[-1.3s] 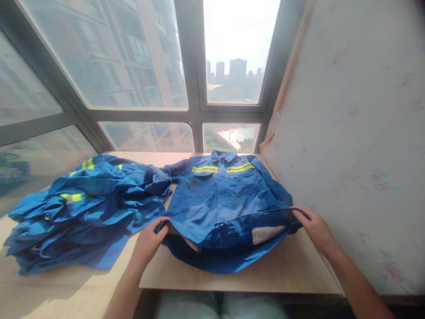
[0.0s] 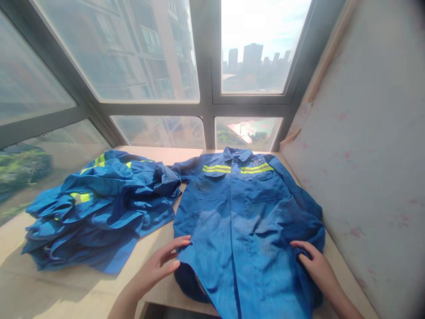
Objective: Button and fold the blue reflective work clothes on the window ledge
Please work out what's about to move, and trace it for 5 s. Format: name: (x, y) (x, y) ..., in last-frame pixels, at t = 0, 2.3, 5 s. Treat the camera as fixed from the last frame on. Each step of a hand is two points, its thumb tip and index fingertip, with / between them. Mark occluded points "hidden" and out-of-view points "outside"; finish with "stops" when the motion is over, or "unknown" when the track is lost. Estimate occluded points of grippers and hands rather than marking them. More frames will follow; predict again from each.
blue reflective work jacket: (234, 211) hidden (225, 206)

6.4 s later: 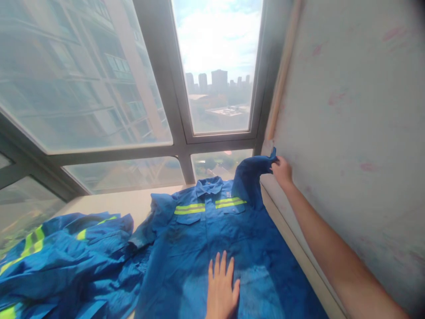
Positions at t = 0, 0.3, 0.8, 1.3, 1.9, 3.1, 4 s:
blue reflective work jacket: (211, 246) (211, 251) (215, 256) (217, 260) (219, 268) (216, 265) (214, 266)
left hand: (233, 283)/(235, 259) (223, 261)/(228, 256) (237, 287)/(234, 280) outside/(252, 315) (295, 318)/(294, 311) unknown
right hand: (272, 166)/(270, 162) (253, 292)/(246, 277) (279, 282)/(274, 280) (271, 287)/(269, 279) (306, 294)/(299, 280) outside/(323, 317) outside

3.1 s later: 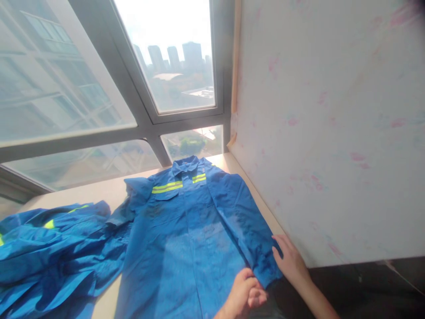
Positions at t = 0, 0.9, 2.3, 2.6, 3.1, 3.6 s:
right hand: (274, 248)/(269, 239) (267, 258)/(258, 254) (268, 259)/(262, 253) (264, 262)/(255, 252) (243, 247)/(237, 235) (230, 212)/(228, 203)

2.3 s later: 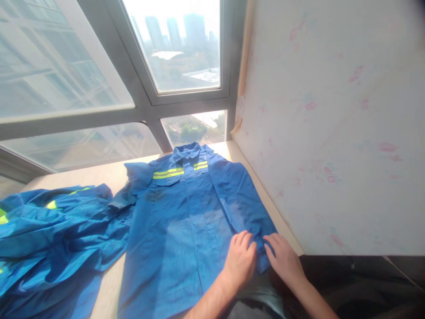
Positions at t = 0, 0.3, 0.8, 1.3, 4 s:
left hand: (255, 256)/(258, 246) (267, 278)/(266, 257) (204, 247)/(209, 237) (119, 252)/(123, 241) outside
right hand: (266, 245)/(261, 239) (262, 247)/(253, 238) (242, 233)/(237, 222) (231, 200)/(228, 191) (232, 193)/(232, 186)

